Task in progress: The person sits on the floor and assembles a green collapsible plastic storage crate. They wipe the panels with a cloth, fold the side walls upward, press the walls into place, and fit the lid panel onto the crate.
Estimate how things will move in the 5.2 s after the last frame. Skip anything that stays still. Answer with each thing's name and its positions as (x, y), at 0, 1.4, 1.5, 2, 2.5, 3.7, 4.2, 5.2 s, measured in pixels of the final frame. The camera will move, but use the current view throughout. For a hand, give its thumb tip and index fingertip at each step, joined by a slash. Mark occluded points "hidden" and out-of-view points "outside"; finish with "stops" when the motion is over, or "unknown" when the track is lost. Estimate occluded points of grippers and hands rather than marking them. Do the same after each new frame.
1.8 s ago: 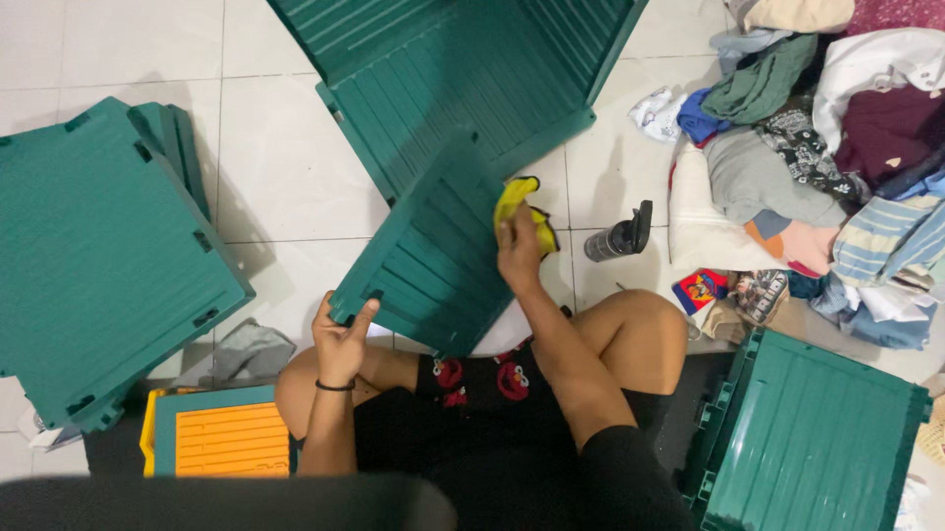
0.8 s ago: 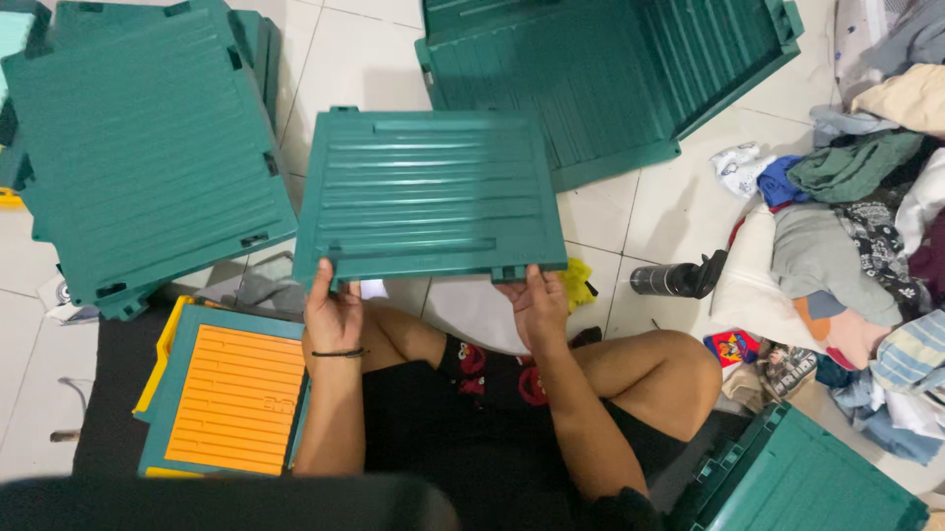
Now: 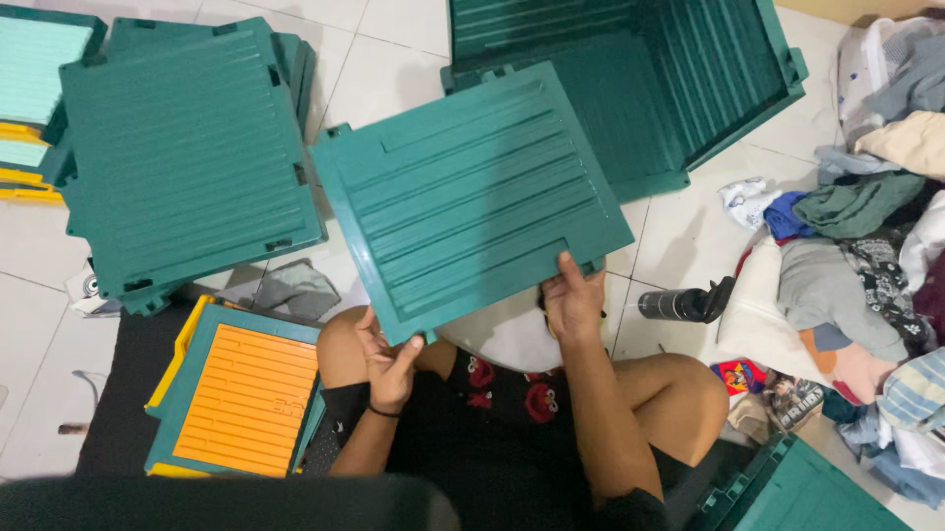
green ribbed side panel: (470, 199) (661, 128) (633, 141) (514, 141) (509, 137) (514, 102) (509, 107) (501, 110)
left hand: (415, 341)/(378, 308) (473, 230)/(466, 209) (489, 246)/(467, 208) (489, 274)/(490, 247) (499, 266)/(482, 232) (521, 238)/(501, 213) (520, 235)/(502, 211) (514, 226)/(497, 202)
right hand: (561, 253)/(585, 229) (691, 202)/(729, 164) (654, 197)/(688, 159) (521, 148)/(542, 116) (530, 117)/(548, 91) (542, 84)/(553, 55) (531, 107)/(544, 69) (520, 94)/(537, 68)

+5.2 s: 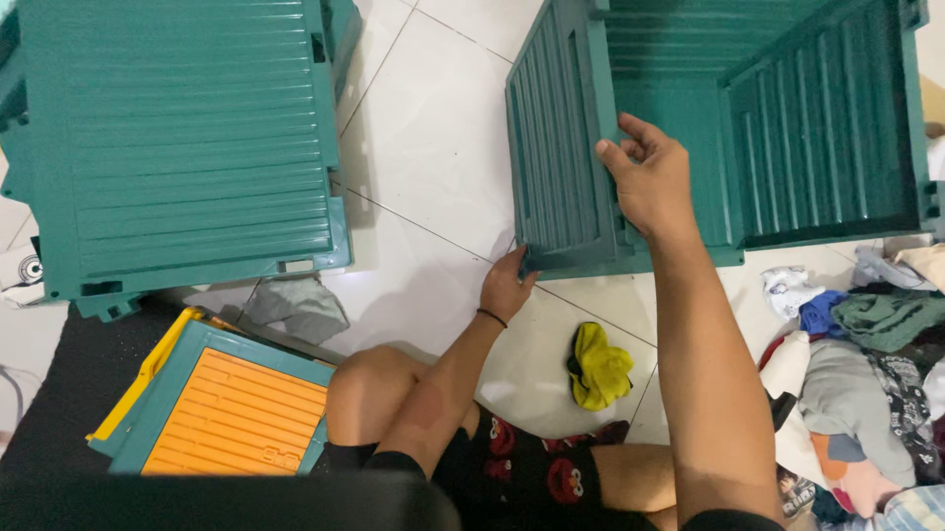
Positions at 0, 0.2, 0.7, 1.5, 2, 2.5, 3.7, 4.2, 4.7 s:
green ribbed side panel: (564, 148) (564, 147) (563, 144) (560, 142) (563, 147) (622, 246) (615, 244) (616, 278) (616, 270)
green collapsible crate: (709, 125) (709, 125) (709, 125) (709, 125) (709, 125) (726, 186) (756, 194) (693, 223) (677, 220)
left hand: (542, 268)/(528, 238) (538, 276)/(526, 246) (534, 269)/(517, 244) (539, 263)/(522, 221) (540, 274)/(527, 241) (485, 242)/(475, 215) (563, 98)/(562, 83) (551, 187)/(540, 166) (533, 231)/(530, 185)
right hand: (603, 147)/(624, 119) (604, 153)/(618, 132) (602, 141)/(615, 122) (594, 152)/(617, 112) (593, 180)/(614, 110) (674, 298)/(678, 231) (659, 291)/(660, 236) (692, 348)/(720, 319) (670, 320)/(681, 312)

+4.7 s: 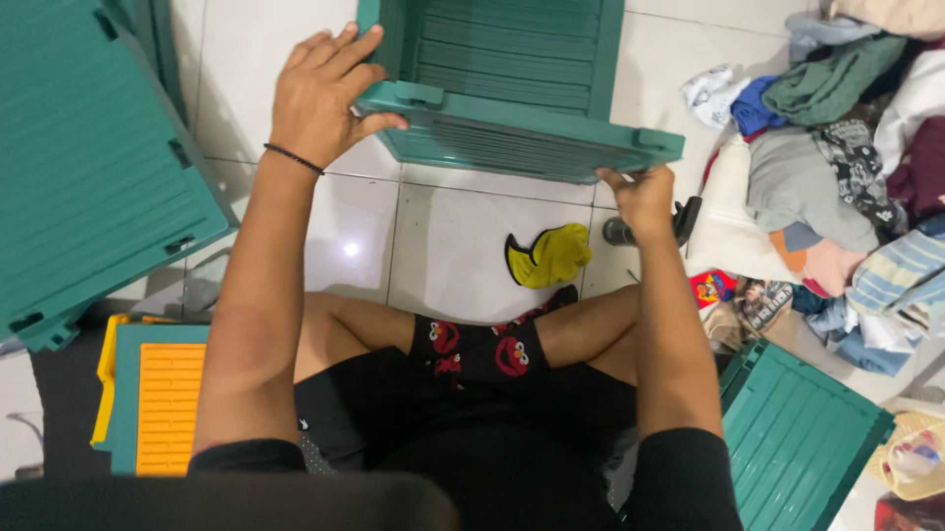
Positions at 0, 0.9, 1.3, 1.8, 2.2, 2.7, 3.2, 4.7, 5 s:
green ribbed side panel: (514, 139) (515, 124) (512, 125) (504, 109) (506, 102) (503, 108) (497, 103) (516, 99) (516, 91)
green collapsible crate: (502, 52) outside stops
left hand: (401, 127)/(375, 79) (409, 124)/(369, 87) (408, 129)/(368, 92) (399, 118)/(359, 85) (404, 111)/(361, 82) (398, 112)/(363, 63) (376, 100)/(328, 52) (404, 37)/(391, 74) (404, 37)/(395, 68)
right hand: (601, 171)/(609, 159) (594, 149)/(610, 124) (578, 159)/(597, 137) (570, 155)/(579, 142) (570, 153)/(576, 137) (569, 154)/(578, 129) (580, 136)/(590, 114) (470, 37)/(489, 75) (473, 29)/(491, 56)

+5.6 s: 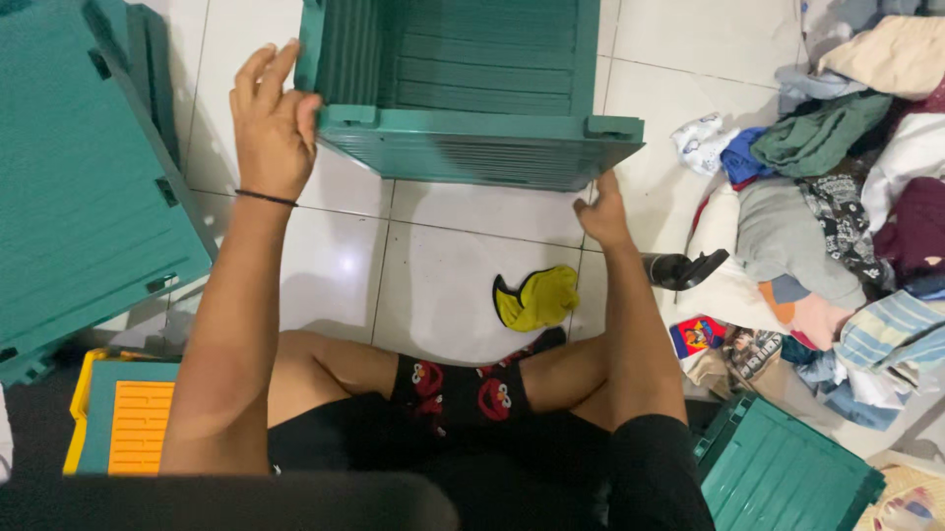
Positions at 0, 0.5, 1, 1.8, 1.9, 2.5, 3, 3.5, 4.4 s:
green ribbed side panel: (480, 148) (473, 145) (331, 167) (273, 216) (280, 212) (289, 213) (310, 197) (288, 199) (297, 224)
green collapsible crate: (470, 59) (470, 59) (432, 95) (455, 135) (460, 133) (468, 130) (453, 113) (445, 121) (454, 130)
left hand: (306, 100)/(306, 109) (319, 103)/(294, 78) (421, 251)/(360, 203) (391, 277)/(375, 267) (395, 281)/(380, 268) (400, 276)/(390, 261) (404, 277)/(393, 258) (400, 278)/(382, 257) (215, 178)/(240, 155)
right hand: (574, 194)/(599, 138) (550, 183)/(565, 155) (461, 247)/(467, 229) (358, 270)/(382, 255) (362, 272)/(383, 257) (379, 272)/(390, 258) (382, 274)/(392, 262) (369, 263)/(385, 254) (308, 167)/(321, 162)

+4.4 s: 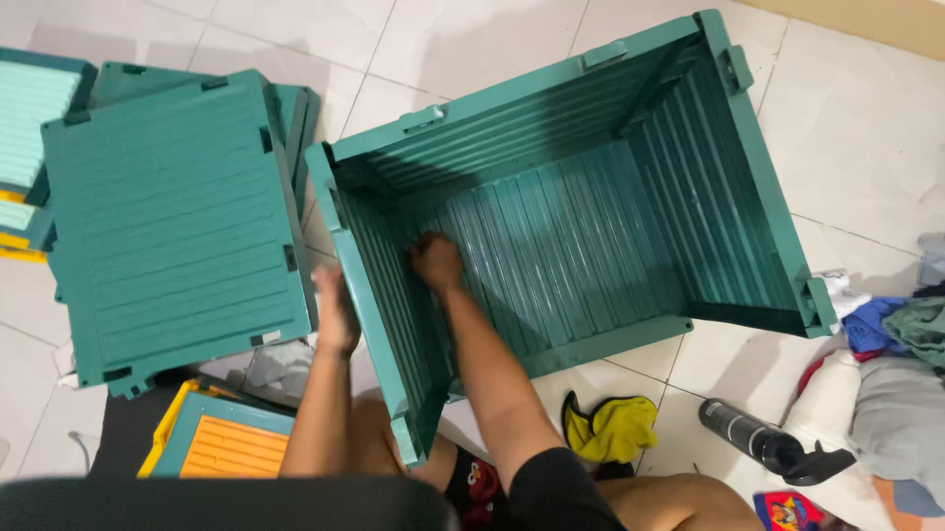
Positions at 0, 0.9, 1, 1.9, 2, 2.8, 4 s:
green ribbed side panel: (381, 295) (377, 253) (377, 245) (401, 234) (396, 238) (408, 225) (384, 251)
yellow cleaning cloth: (610, 428) (610, 428) (610, 428) (610, 428) (610, 428) (610, 428) (596, 441)
green collapsible crate: (554, 243) (546, 231) (552, 232) (595, 257) (597, 258) (593, 264) (543, 272)
left hand: (325, 253)/(349, 227) (470, 363)/(450, 323) (451, 349)/(440, 308) (478, 258)/(435, 216) (480, 257)/(436, 217) (476, 259)/(440, 213) (359, 319)/(325, 295)
right hand: (403, 239)/(415, 234) (569, 340)/(576, 319) (565, 348)/(572, 328) (428, 187)/(464, 200) (429, 190)/(463, 196) (449, 236)/(455, 221) (596, 411)/(604, 399)

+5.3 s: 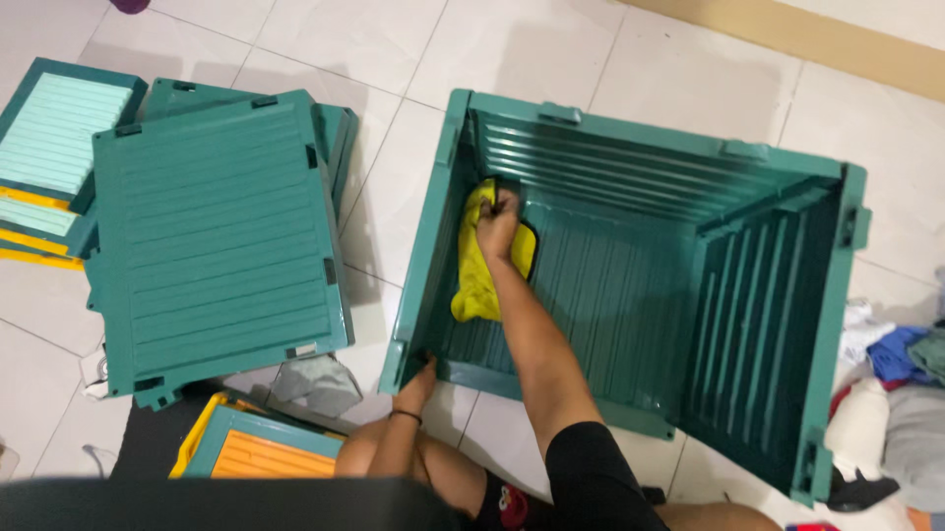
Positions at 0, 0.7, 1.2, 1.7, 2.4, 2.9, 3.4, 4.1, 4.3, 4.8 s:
yellow cleaning cloth: (487, 258) (492, 283) (500, 356) (517, 335) (523, 261) (510, 251) (517, 256) (632, 285) (617, 278) (637, 286)
left hand: (435, 341)/(427, 345) (438, 352)/(431, 353) (439, 344)/(432, 342) (489, 377)/(479, 373) (496, 330)/(479, 295) (500, 333)/(481, 296) (500, 333)/(482, 297) (489, 331)/(472, 297) stops
right hand: (480, 177)/(494, 167) (473, 246)/(475, 210) (448, 346)/(430, 327) (533, 286)/(532, 280) (502, 223)/(498, 191) (489, 207)/(482, 178) (492, 224)/(495, 189) (649, 247)/(684, 227) (609, 235)/(633, 211) (641, 243)/(663, 216)

